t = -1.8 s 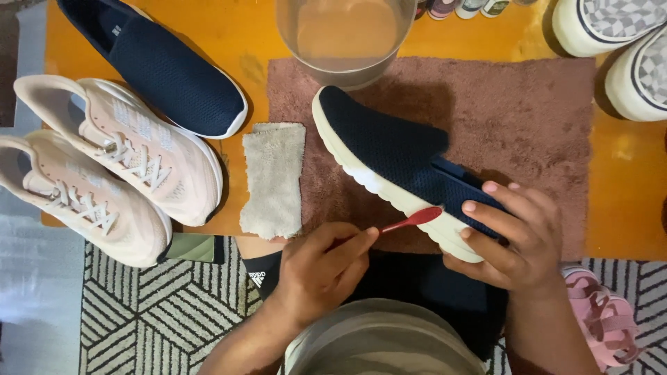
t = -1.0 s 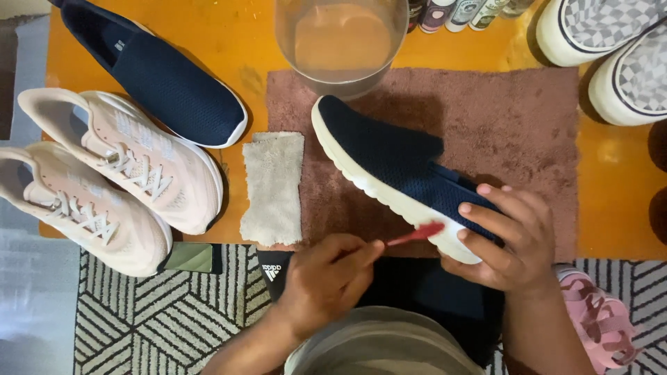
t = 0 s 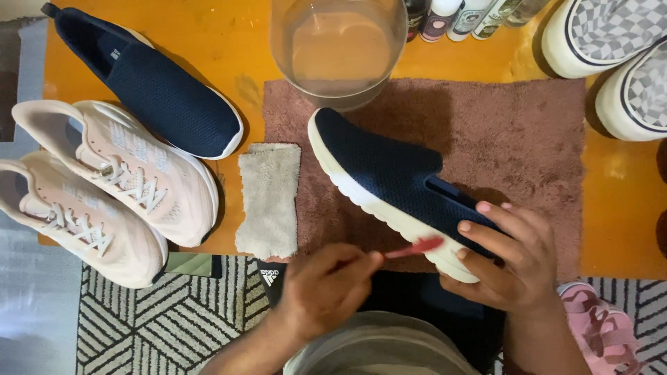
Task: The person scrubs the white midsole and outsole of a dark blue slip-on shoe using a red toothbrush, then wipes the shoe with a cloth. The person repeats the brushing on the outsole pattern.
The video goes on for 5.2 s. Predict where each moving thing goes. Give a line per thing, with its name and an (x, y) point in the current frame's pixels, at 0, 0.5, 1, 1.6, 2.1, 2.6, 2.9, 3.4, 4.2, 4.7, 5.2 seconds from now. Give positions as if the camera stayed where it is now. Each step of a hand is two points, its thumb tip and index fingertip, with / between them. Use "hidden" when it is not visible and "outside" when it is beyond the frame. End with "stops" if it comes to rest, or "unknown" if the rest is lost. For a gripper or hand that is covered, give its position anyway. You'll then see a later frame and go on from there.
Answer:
red toothbrush: (384, 256) (386, 257) (391, 261) (379, 254) (379, 250) (391, 254) (398, 260) (402, 260) (426, 277) (401, 253) (413, 277)
left hand: (368, 268)/(375, 254) (374, 266)/(378, 254) (378, 274)/(385, 261) (371, 263)/(372, 254) (366, 258)/(371, 250) (378, 265)/(379, 253) (389, 272)/(383, 268) (385, 273)/(388, 261) (398, 291)/(412, 276) (375, 264)/(388, 254) (387, 290)/(402, 276)
right hand: (440, 268)/(460, 251) (440, 270)/(461, 250) (445, 269)/(464, 248) (442, 270)/(459, 244) (440, 275)/(462, 245) (442, 268)/(460, 245) (435, 271)/(477, 249) (437, 269)/(484, 247) stops

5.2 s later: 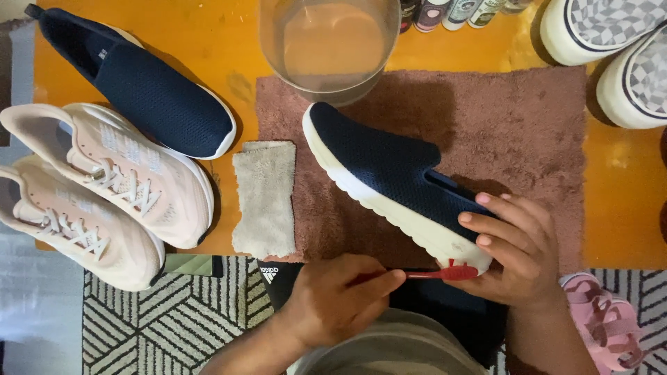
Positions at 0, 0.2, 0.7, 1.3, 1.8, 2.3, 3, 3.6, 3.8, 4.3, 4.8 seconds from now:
red toothbrush: (411, 275) (392, 258) (410, 276) (419, 276) (408, 254) (431, 272) (432, 261) (409, 263) (423, 280) (414, 273) (415, 273)
left hand: (385, 289)/(400, 274) (375, 268)/(378, 257) (385, 290)/(399, 276) (391, 292)/(406, 276) (380, 268)/(394, 257) (417, 288)/(398, 279) (408, 272)/(416, 262) (381, 280)/(398, 263) (393, 295)/(409, 280) (395, 281)/(403, 276) (395, 282)/(401, 277)
right hand: (444, 273)/(481, 238) (438, 265)/(480, 238) (440, 274)/(481, 238) (443, 273)/(481, 239) (435, 268)/(476, 244) (434, 272)/(484, 245) (438, 272)/(512, 242) (437, 265)/(506, 243) (441, 274)/(502, 238) (442, 268)/(502, 242) (438, 273)/(503, 245)

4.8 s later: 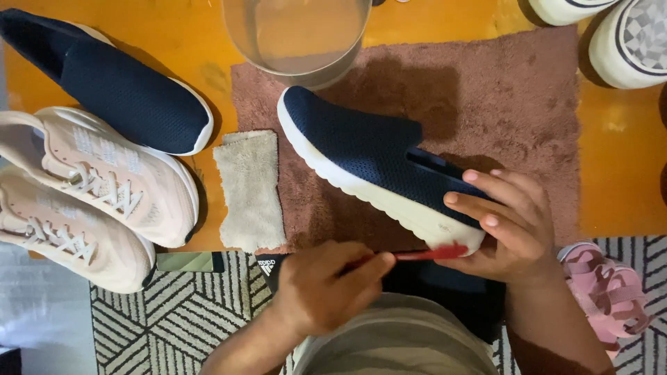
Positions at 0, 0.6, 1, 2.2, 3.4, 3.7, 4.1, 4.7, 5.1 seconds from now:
red toothbrush: (402, 256) (410, 265) (394, 252) (412, 256) (410, 266) (403, 263) (407, 266) (327, 218) (252, 181)
left hand: (383, 266)/(388, 261) (383, 273)/(395, 267) (378, 261)/(381, 256) (394, 267)/(397, 262) (384, 278)/(394, 266) (384, 273)/(385, 266) (381, 276)/(387, 265) (311, 240)/(316, 223) (266, 213)/(250, 186)
right hand: (427, 254)/(488, 221) (435, 250)/(484, 215) (427, 256)/(484, 216) (429, 262)/(473, 230) (435, 256)/(471, 223) (428, 259)/(472, 222) (428, 256)/(469, 224) (424, 253)/(471, 224) (429, 258)/(470, 238)

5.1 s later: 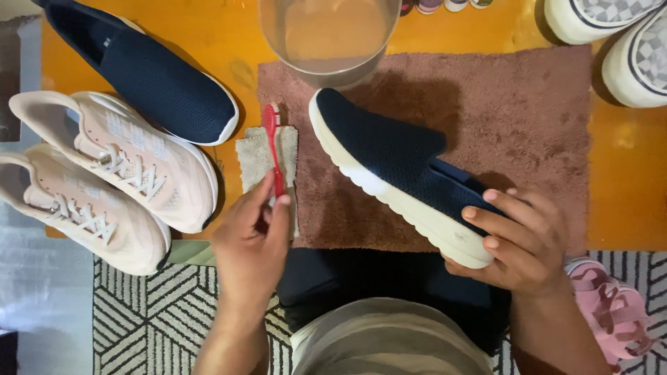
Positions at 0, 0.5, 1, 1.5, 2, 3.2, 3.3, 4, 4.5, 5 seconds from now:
dark blue slip-on shoe: (404, 176) (429, 172) (434, 165) (440, 172) (447, 166) (449, 163) (446, 164) (452, 164) (442, 164) (438, 166)
red toothbrush: (277, 172) (314, 165) stops
light gray cloth: (265, 174) (265, 174) (269, 173) (263, 166) (288, 152) (360, 163) (322, 135) (388, 126) (388, 134) (392, 137)
left hand: (288, 203)/(274, 176) (320, 192)/(311, 164) (300, 184)/(259, 159) (267, 184)/(256, 161) (248, 141)/(282, 128) (336, 177)/(364, 161) (293, 145)/(307, 108) (369, 169)/(385, 123) (371, 175)/(385, 130) (372, 185)/(395, 132)
right hand: (442, 259)/(486, 238) (464, 253)/(505, 228) (482, 255)/(492, 185) (412, 186)/(404, 141) (425, 200)/(391, 116) (424, 196)/(395, 121) (428, 195)/(392, 114) (422, 191)/(391, 120) (479, 270)/(497, 128) (463, 237)/(510, 163)

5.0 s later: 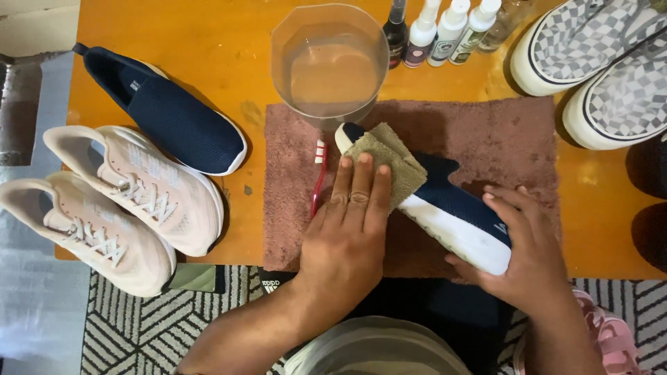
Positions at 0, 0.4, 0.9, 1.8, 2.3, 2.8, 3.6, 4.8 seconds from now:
dark blue slip-on shoe: (425, 198) (425, 197) (423, 193) (419, 192) (423, 195) (424, 197) (419, 203) (455, 207)
light gray cloth: (381, 174) (401, 203) (452, 231) (446, 223) (495, 268) (431, 254) (381, 270) (269, 198)
left hand: (365, 214)/(384, 169) (421, 241)/(429, 197) (474, 275)/(476, 236) (455, 250)/(467, 218) (523, 314)/(533, 283) (393, 267)/(421, 235) (357, 284)/(379, 259) (314, 212)/(305, 190)
right hand: (450, 264)/(487, 196) (453, 266)/(488, 198) (466, 262)/(490, 202) (459, 271)/(517, 196) (541, 194)/(503, 239) (450, 263)/(545, 205) (456, 269)/(533, 217) (508, 267)/(512, 201)

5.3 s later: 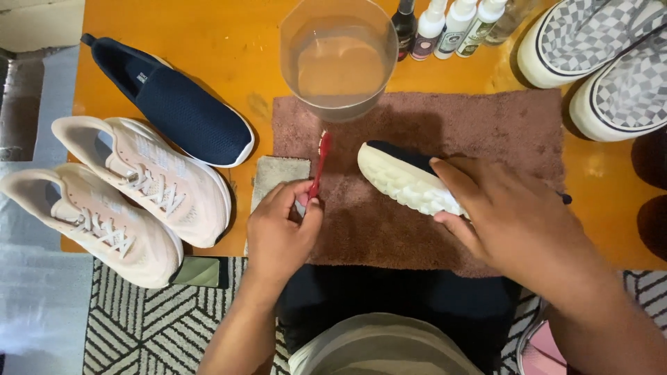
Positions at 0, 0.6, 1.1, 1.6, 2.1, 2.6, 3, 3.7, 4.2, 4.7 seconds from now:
dark blue slip-on shoe: (453, 190) (489, 180) (495, 169) (495, 168) (495, 164) (494, 161) (493, 160) stops
red toothbrush: (314, 191) (412, 119) (397, 129) (392, 125) (391, 127) (388, 127) (384, 124) (384, 126) (397, 121) (393, 122)
left hand: (310, 203)/(313, 185) (394, 133)/(415, 125) (386, 140)/(400, 110) (382, 139)/(394, 107) (380, 143)/(394, 114) (378, 151)/(395, 115) (374, 149)/(392, 114) (370, 150)/(390, 115) (380, 151)/(397, 112) (377, 153)/(395, 110)
right hand: (439, 218)/(439, 166) (472, 198)/(465, 137) (463, 156)/(473, 97) (470, 163)/(464, 121) (472, 160)/(458, 111) (474, 162)/(462, 109) (473, 160)/(466, 119) stops

